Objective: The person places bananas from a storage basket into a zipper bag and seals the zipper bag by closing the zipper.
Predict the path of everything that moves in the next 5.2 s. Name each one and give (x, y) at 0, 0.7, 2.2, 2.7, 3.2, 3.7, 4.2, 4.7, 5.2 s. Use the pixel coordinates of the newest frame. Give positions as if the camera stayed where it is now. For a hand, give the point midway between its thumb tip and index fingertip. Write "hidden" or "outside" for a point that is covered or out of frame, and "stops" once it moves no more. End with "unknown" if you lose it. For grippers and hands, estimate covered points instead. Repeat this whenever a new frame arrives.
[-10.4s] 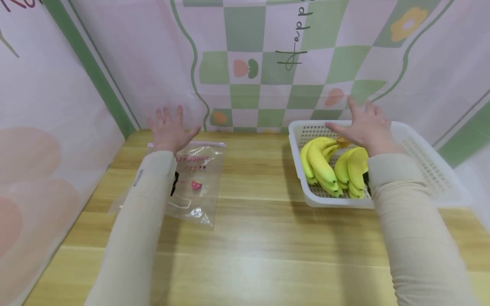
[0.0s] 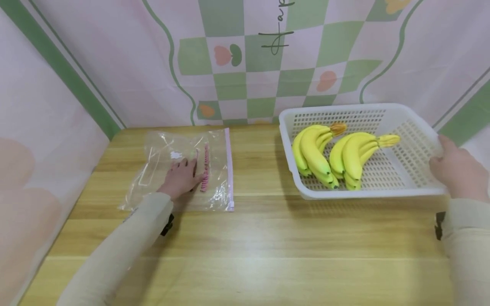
clear plastic zipper bag: (182, 168) (181, 170) (182, 169) (180, 167) (181, 161) (179, 159) (179, 158) (177, 156) (169, 155)
left hand: (211, 165) (236, 163) (246, 175) (239, 173) (235, 168) (227, 165) (223, 163) (225, 159) (218, 160)

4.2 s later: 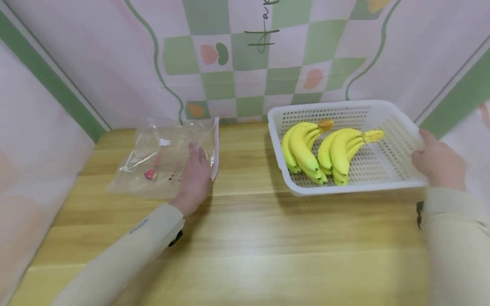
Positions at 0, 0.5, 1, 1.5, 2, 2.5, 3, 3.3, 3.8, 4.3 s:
clear plastic zipper bag: (167, 159) (164, 157) (156, 156) (154, 156) (154, 155) (153, 155) (154, 155) (154, 154) (156, 155) (157, 157)
banana bunch with yellow stem: (342, 151) (342, 151) (342, 151) (342, 151) (342, 151) (341, 149) (340, 147) (344, 149) (356, 124) (315, 104)
left hand: (213, 163) (214, 159) (208, 160) (199, 161) (203, 158) (203, 158) (204, 156) (206, 154) (205, 154) (202, 152)
right hand: (434, 139) (433, 138) (431, 138) (383, 133) (348, 133) (343, 144) (345, 146) (352, 143) (369, 114) (332, 94)

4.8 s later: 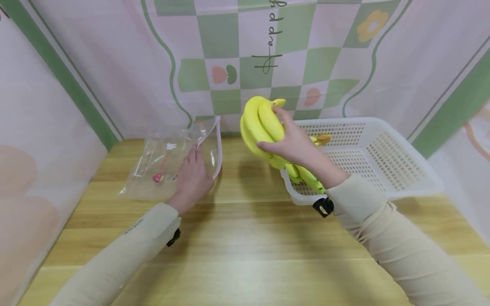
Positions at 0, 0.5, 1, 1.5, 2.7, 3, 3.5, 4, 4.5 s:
banana bunch with yellow stem: (263, 129) (235, 143) (227, 154) (225, 156) (228, 171) (230, 168) (230, 161) stops
left hand: (212, 160) (212, 157) (217, 155) (220, 155) (215, 156) (220, 157) (228, 156) (222, 154) (218, 151)
right hand: (277, 124) (251, 142) (242, 158) (241, 163) (249, 178) (248, 176) (245, 165) stops

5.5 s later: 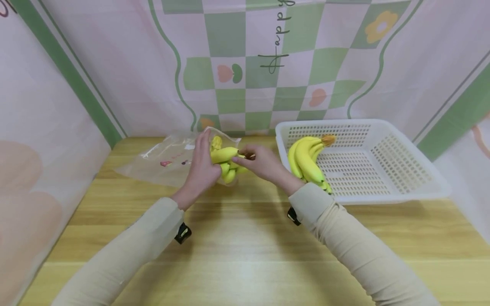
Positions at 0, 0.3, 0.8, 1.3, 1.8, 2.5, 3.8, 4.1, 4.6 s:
clear plastic zipper bag: (178, 158) (177, 158) (191, 159) (192, 159) (192, 158) (191, 157) (191, 157) (192, 157) hidden
right hand: (245, 157) (243, 160) (246, 152) (246, 154) (250, 155) (296, 142) (311, 161) (311, 160) (311, 156)

